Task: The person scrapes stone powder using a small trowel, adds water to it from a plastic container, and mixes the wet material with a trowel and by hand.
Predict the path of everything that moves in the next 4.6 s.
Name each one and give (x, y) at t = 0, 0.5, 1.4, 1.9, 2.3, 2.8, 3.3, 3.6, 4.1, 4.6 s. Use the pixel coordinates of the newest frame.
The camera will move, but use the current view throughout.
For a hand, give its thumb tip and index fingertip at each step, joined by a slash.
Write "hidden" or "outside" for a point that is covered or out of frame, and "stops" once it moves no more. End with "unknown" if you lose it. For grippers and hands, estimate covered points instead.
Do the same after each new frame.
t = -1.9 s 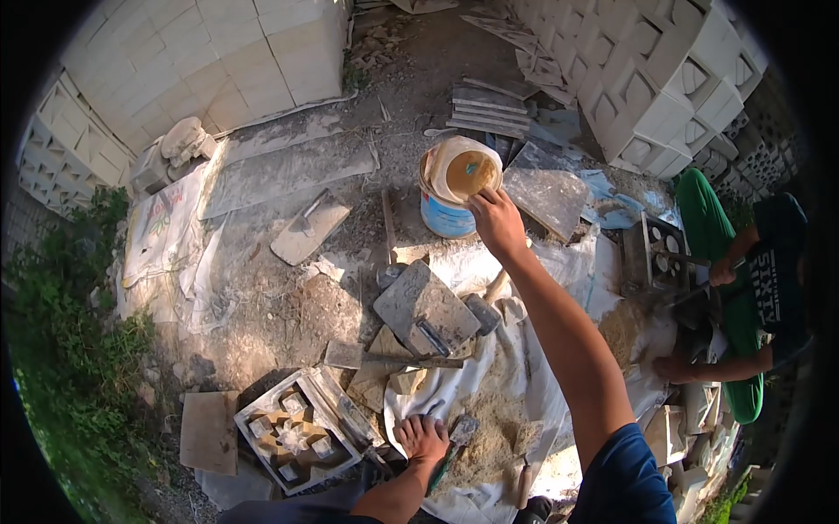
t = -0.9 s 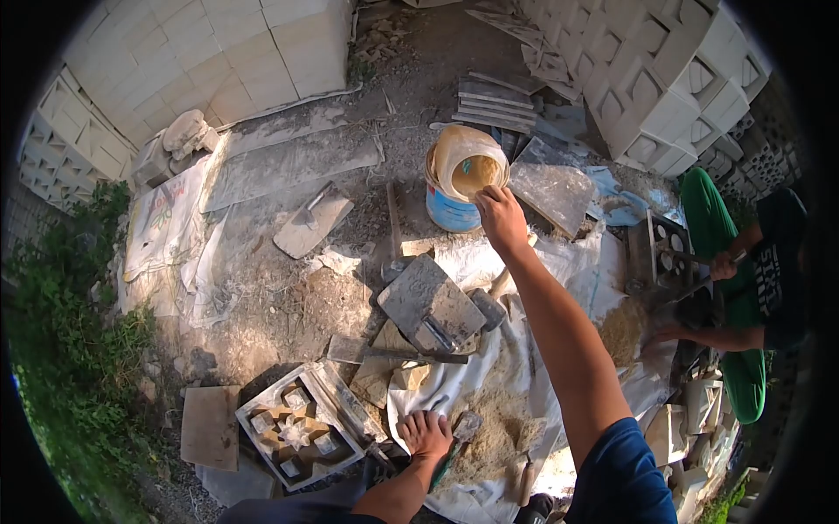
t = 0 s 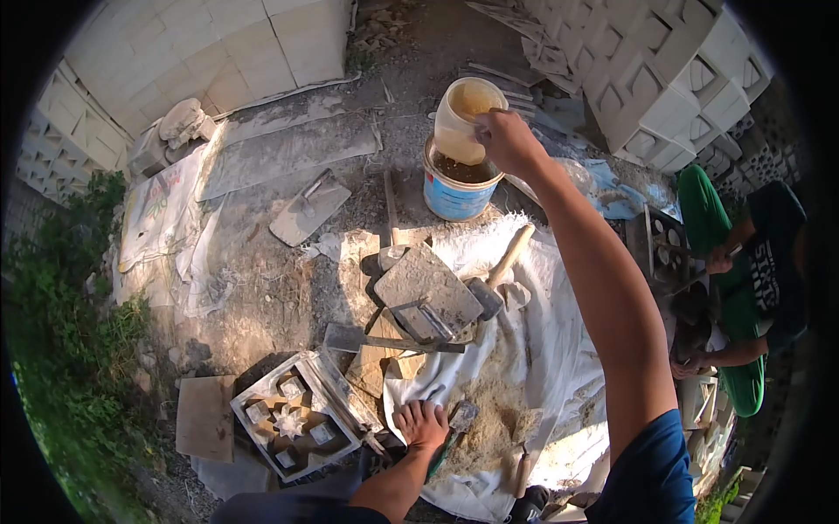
translucent plastic container: (468, 121) (473, 132) (575, 462) (559, 473) (527, 173) (466, 182) (477, 180) stops
wooden-handled trowel: (527, 440) (527, 440) (527, 440) (527, 440) (527, 440) (527, 440) (525, 434) (530, 432) (520, 396) (519, 441)
green-handled scraper: (455, 434) (455, 434) (455, 434) (455, 434) (455, 434) (455, 434) (455, 434) (454, 424) (438, 423) (441, 407)
left hand: (439, 407)/(429, 409) (438, 407)/(429, 409) (423, 407)/(427, 408) (419, 403)/(425, 404) (426, 408)/(426, 406) (427, 410)/(426, 406) (448, 446)/(436, 444) (444, 458)/(433, 450) (436, 455)/(424, 449) (438, 441)/(430, 436)
right hand: (484, 135)/(479, 131) (474, 146)/(480, 141) (583, 511)/(594, 503) (572, 523)/(582, 515) (532, 223)/(535, 207) (477, 169)/(470, 159) (522, 446)/(537, 449) (523, 452)/(531, 451) (525, 421)/(528, 412) (511, 460)/(510, 458)

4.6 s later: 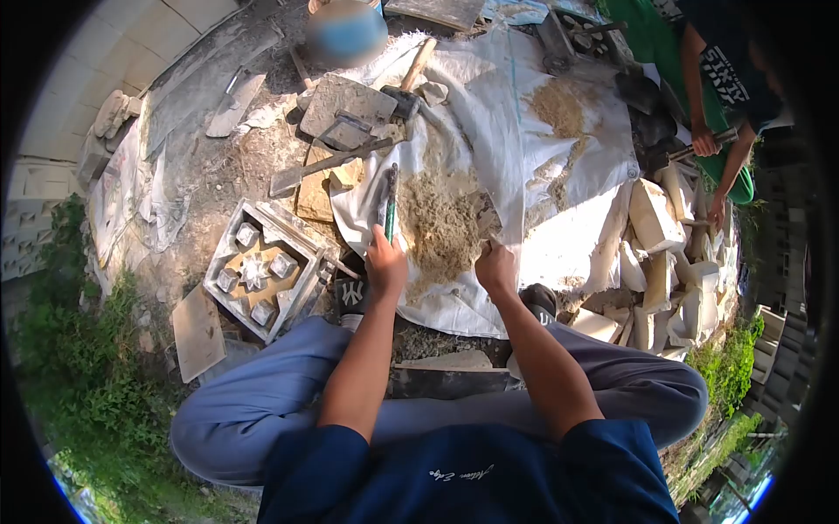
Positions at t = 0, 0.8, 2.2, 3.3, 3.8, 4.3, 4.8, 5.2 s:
wooden-handled trowel: (488, 225) (471, 189) (494, 228) (492, 200) (494, 202) (493, 193) (469, 167) (453, 175)
green-handled scraper: (389, 203) (396, 237) (395, 212) (395, 217) (381, 182) (369, 178) stops
left hand: (395, 236)/(386, 233) (401, 264)/(389, 262) (397, 234)/(397, 246) (407, 266)/(389, 259) (376, 216)/(367, 214) (397, 252)/(371, 245) (396, 256)/(396, 269) (390, 262)/(396, 268)
right hand: (485, 244)/(486, 246) (480, 215)/(484, 205) (490, 257)/(492, 258) (489, 233)/(494, 222) (492, 230)/(497, 222) (491, 225)/(500, 213) (482, 196)/(482, 188) (471, 196)/(465, 178)

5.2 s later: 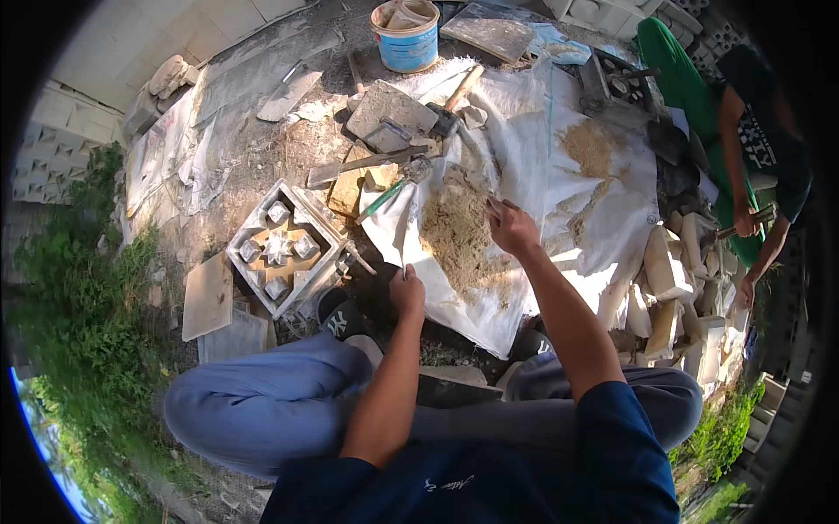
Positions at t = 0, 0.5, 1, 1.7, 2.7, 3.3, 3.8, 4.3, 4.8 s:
wooden-handled trowel: (480, 194) (504, 195) (518, 238) (502, 267) (491, 271) (495, 254) (470, 248) (476, 171) (482, 168)
left hand: (407, 264)/(412, 272) (412, 262)/(415, 275) (423, 270)/(420, 262) (430, 291)/(408, 278) (447, 273)/(447, 280) (437, 276)/(436, 278) (406, 262)/(391, 253) (404, 261)/(399, 259) (401, 259)/(397, 258)
right hand: (493, 214)/(490, 197) (512, 226)/(509, 215) (515, 273)/(522, 260) (491, 297)/(496, 297) (490, 302)/(493, 300) (493, 267)/(496, 267) (482, 269)/(484, 259) (491, 198)/(492, 187) (498, 197)/(499, 185)

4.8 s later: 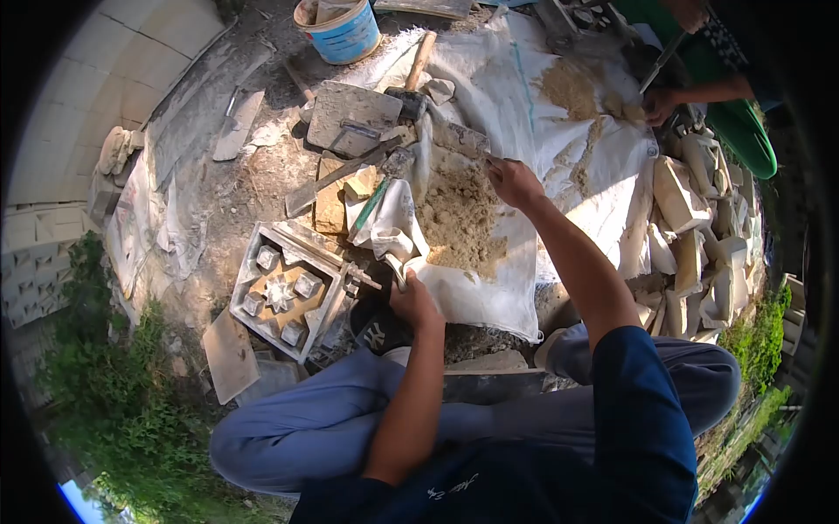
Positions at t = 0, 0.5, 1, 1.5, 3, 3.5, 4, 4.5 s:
wooden-handled trowel: (465, 144) (464, 233) (484, 253) (476, 240) (481, 205) (469, 233) (511, 181) (490, 225)
pile of tan stone powder: (460, 215) (454, 226) (454, 228) (458, 226) (459, 235) (462, 225) (470, 228) (468, 229)
left hand: (408, 269)/(403, 266) (403, 274)/(395, 282) (399, 292)/(389, 285) (406, 277)/(408, 286) (414, 275)/(416, 282) (417, 274)/(414, 281) (427, 269)/(414, 276) (424, 271)/(408, 275)
right hand: (492, 172)/(488, 158) (488, 256)/(482, 238) (505, 251)/(509, 251) (489, 255)/(497, 259) (492, 235)/(494, 232) (485, 255)/(487, 256) (525, 223)/(527, 204) (503, 268)/(504, 250)

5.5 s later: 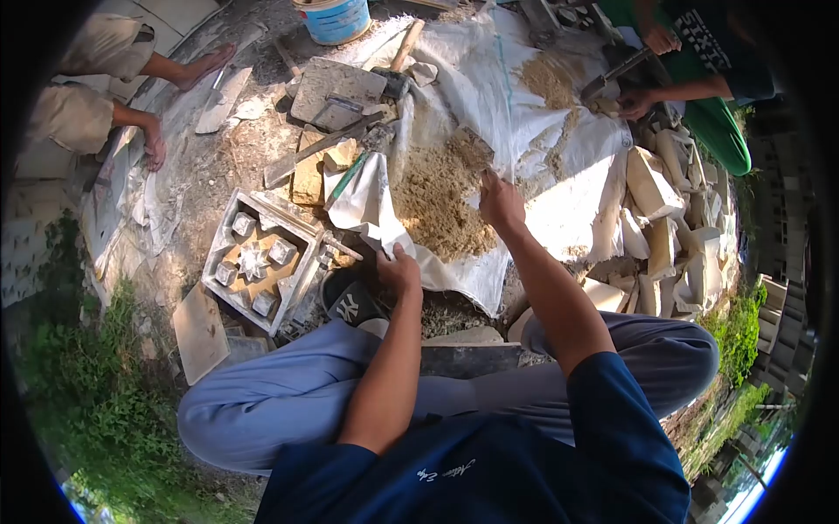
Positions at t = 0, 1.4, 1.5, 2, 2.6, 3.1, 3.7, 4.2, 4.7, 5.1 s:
wooden-handled trowel: (475, 152) (427, 147) (417, 142) (419, 164) (452, 190) (465, 206) (468, 188) (467, 202) (457, 182) (461, 203)
pile of tan stone powder: (443, 199) (436, 209) (436, 211) (435, 214) (437, 219) (439, 214) (440, 214) (435, 206) stops
left hand: (394, 244)/(387, 247) (381, 243)/(383, 252) (377, 246)/(380, 255) (374, 248)/(376, 258) (378, 245)/(385, 256) (387, 233)/(389, 241) (384, 229)/(385, 236) (395, 213)/(397, 229) (394, 213)/(395, 229) (387, 216)/(390, 232)
right hand: (483, 189)/(486, 170) (462, 189)/(455, 170) (449, 178)/(442, 161) (460, 198)/(445, 179) (485, 223)/(477, 206) (482, 231)/(481, 225) (485, 224)/(486, 221) (474, 229)/(477, 230) (477, 214)/(473, 204) (478, 231)/(476, 228)

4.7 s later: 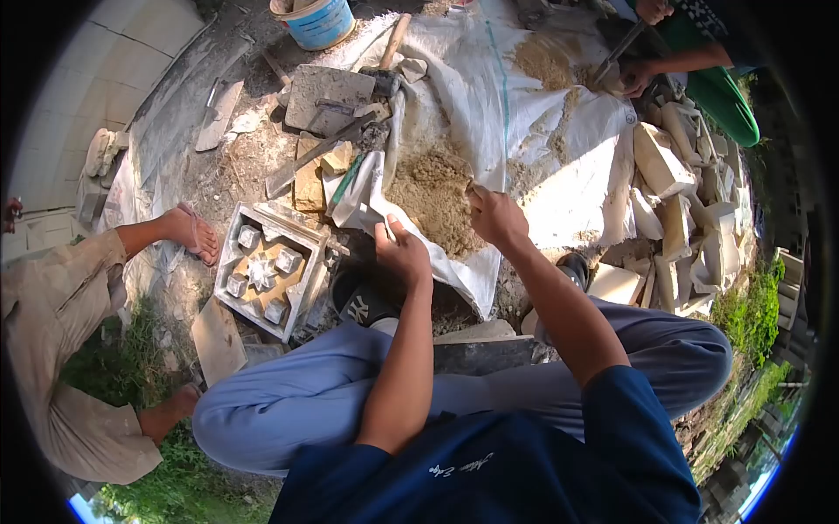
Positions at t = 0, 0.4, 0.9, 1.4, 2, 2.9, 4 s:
wooden-handled trowel: (455, 176) (460, 196) (464, 181) (484, 188) (468, 191) (469, 181) (467, 196)
left hand: (390, 214)/(395, 230) (385, 217)/(391, 233) (376, 225)/(384, 239) stops
right hand: (479, 206)/(474, 197) (480, 224)/(478, 221) (479, 213)/(483, 213) (495, 219)/(498, 219) (481, 213)/(485, 218) (478, 189)/(486, 212) (475, 205)/(486, 234)

